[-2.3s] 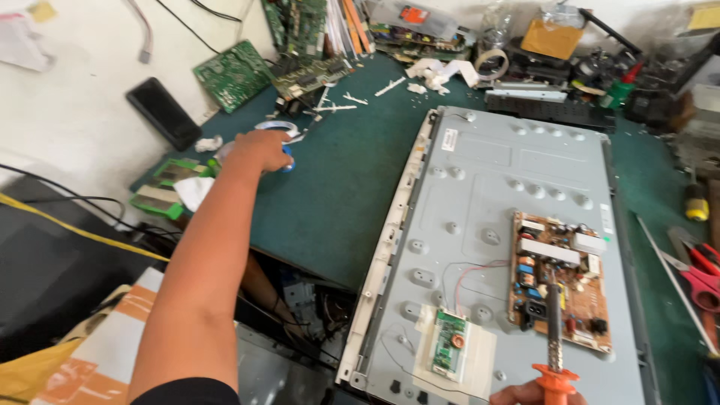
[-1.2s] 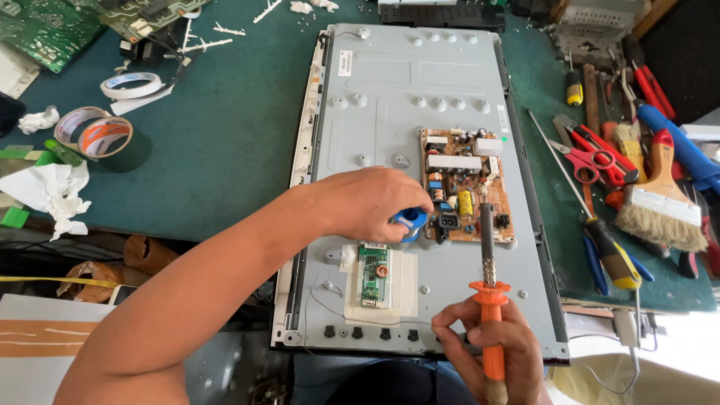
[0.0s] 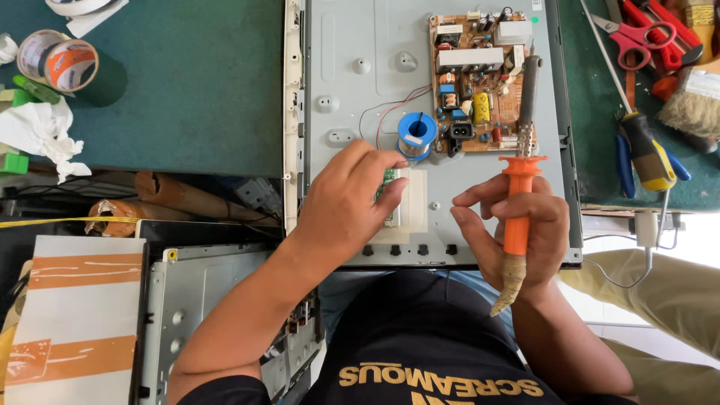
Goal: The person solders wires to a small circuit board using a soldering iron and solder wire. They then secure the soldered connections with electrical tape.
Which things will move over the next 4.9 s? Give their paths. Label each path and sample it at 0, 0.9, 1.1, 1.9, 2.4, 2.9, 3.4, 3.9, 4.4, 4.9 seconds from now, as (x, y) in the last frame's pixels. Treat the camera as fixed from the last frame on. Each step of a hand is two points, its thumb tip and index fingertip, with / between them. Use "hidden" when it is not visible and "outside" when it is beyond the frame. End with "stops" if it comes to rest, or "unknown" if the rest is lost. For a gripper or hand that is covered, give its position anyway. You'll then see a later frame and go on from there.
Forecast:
orange-handled soldering iron: (522, 166) (535, 200) (534, 207) (500, 224) (486, 229) stops
thin grey wire: (419, 164) hidden hidden (398, 173) stops
left hand: (403, 178)/(403, 166) (384, 187)/(382, 163) (380, 185)/(385, 178) (379, 173)/(384, 181) (379, 170)/(385, 177) (380, 170)/(386, 176) (379, 171)/(386, 177) (379, 170)/(386, 178) (382, 170)/(387, 179) (386, 170)/(390, 180)
right hand: (456, 207)/(503, 214) (561, 284)/(542, 215) (562, 268)/(569, 215) (517, 248)/(528, 234) (503, 245)/(510, 235) stops

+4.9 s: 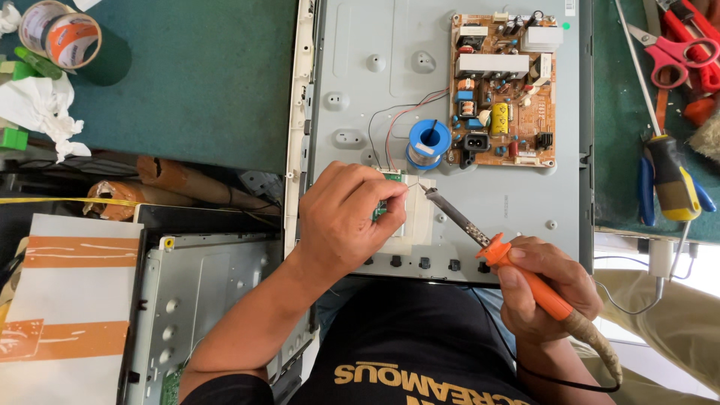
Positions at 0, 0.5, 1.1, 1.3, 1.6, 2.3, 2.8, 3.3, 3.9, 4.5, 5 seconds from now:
orange-handled soldering iron: (495, 251) (492, 250) (493, 251) (495, 253) (498, 254) (525, 259) (505, 272) (477, 278) (467, 277) stops
thin grey wire: (411, 186) (408, 186) (411, 186) (412, 188) (410, 184) (384, 206) (372, 251) (368, 246) stops
left hand: (393, 182)/(396, 193) (392, 182)/(394, 195) (394, 178)/(395, 191) (395, 181)/(396, 192) (392, 181)/(397, 192) (367, 207)/(373, 218) (366, 253)/(360, 261) (363, 255)/(355, 265) (361, 248)/(357, 262) stops
right hand: (512, 268)/(519, 258) (510, 267)/(516, 256) (507, 263)/(515, 254) (510, 265)/(518, 257) (510, 267)/(520, 263) (546, 282)/(556, 270) (526, 290)/(537, 283) (498, 294)/(508, 286) (485, 288)/(490, 279) stops

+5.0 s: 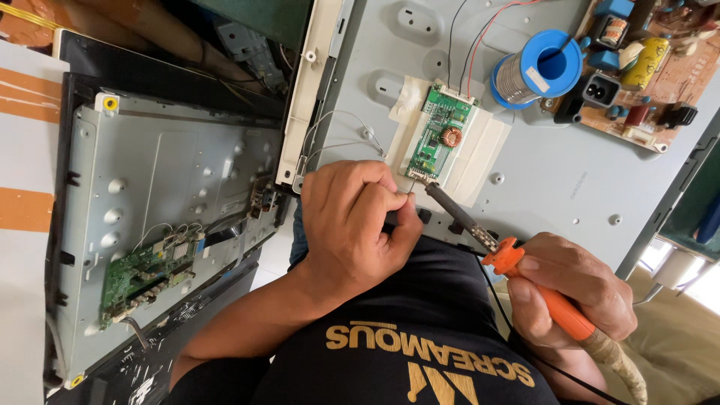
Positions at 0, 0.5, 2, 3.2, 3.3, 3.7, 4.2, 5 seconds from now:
orange-handled soldering iron: (505, 256) (505, 256) (503, 256) (524, 261) (525, 261) (526, 261) (527, 261) (558, 271)
thin grey wire: (411, 188) (411, 188) (411, 188) (412, 186) (412, 186) (412, 188) (413, 189) (385, 210)
left hand: (400, 195)/(395, 207) (399, 194)/(396, 206) (401, 191)/(392, 208) (400, 194)/(393, 206) (400, 194)/(393, 206) (399, 193)/(391, 208) (401, 192)/(395, 205) (433, 239)/(402, 195)
right hand: (525, 279)/(538, 271) (522, 278)/(533, 269) (520, 282)/(530, 270) (550, 282)/(557, 274) (552, 282)/(556, 274) (553, 281)/(556, 274) (554, 283)/(553, 277) (590, 306)/(592, 292)

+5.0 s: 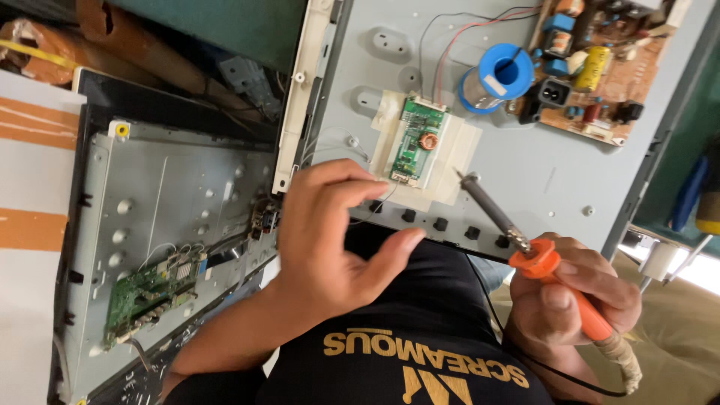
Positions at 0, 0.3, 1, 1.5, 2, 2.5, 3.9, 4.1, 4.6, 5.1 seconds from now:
orange-handled soldering iron: (536, 259) (595, 267) (611, 273) (564, 281) (541, 266) (539, 249) (522, 242) (525, 242) (516, 247) (494, 247)
blue spool of solder wire: (497, 78) (497, 78) (421, 209) (444, 290) (394, 305) (338, 224) (380, 170) (383, 166) (346, 199) (370, 208)
left hand: (411, 224)/(381, 187) (466, 132)/(503, 73) (499, 234)/(487, 178) (465, 344)/(465, 264) (440, 365)/(443, 306) (379, 235)/(356, 195) (394, 177)/(379, 192) (398, 171)/(386, 186) (375, 192)/(381, 179) (388, 204)/(390, 184)
right hand: (566, 288)/(569, 276) (625, 307)/(623, 286) (586, 318)/(600, 312) (478, 309)/(546, 325) (501, 310)/(544, 316) (532, 278)/(578, 264) (540, 261)/(558, 254) (542, 265)/(561, 255) (533, 263)/(554, 255) (508, 261)/(524, 252)

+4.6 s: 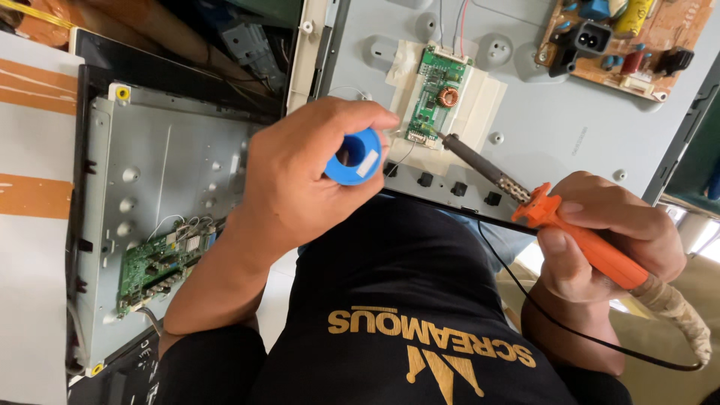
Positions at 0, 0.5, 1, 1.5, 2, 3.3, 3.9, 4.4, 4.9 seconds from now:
orange-handled soldering iron: (537, 208) (512, 209) (507, 207) (506, 207) (519, 215) (585, 194) outside outside (684, 257)
blue spool of solder wire: (352, 155) (385, 171) (388, 172) (391, 170) (341, 134) (82, 43) (474, 97) (517, 124) (519, 113)
left hand: (384, 147)/(391, 128) (398, 163)/(400, 137) (399, 156)/(402, 138) (400, 151)/(403, 135) (374, 113)/(354, 90) (91, 64)/outside (469, 126)/(542, 108) (501, 156)/(581, 131) (340, 228)/(336, 207)
right hand: (556, 225)/(579, 216) (528, 224)/(545, 214) (520, 221)/(537, 213) (520, 221)/(537, 213) (538, 231)/(549, 221) (623, 245)/(633, 211) outside outside/(688, 272) (706, 311)/(650, 276)

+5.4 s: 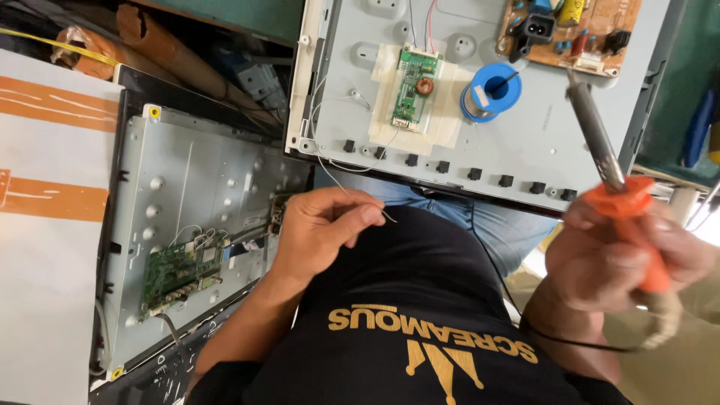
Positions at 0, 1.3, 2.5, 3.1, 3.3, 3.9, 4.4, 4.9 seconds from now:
orange-handled soldering iron: (621, 200) (554, 164) (563, 218) (559, 216) (559, 216) (559, 215) (560, 211) (570, 213)
thin grey wire: (332, 178) (380, 95) (384, 70) (387, 66) (387, 66) (382, 67) stops
left hand: (374, 207)/(381, 200) (480, 172)/(482, 180) (463, 131)/(467, 143) (466, 128)/(469, 140) stops
right hand: (632, 248)/(647, 230) (506, 200)/(541, 212) (585, 235)/(590, 225) (581, 234)/(585, 223) (581, 232)/(586, 223) (581, 233)/(587, 221) (583, 225)/(586, 217) (595, 228)/(601, 225)

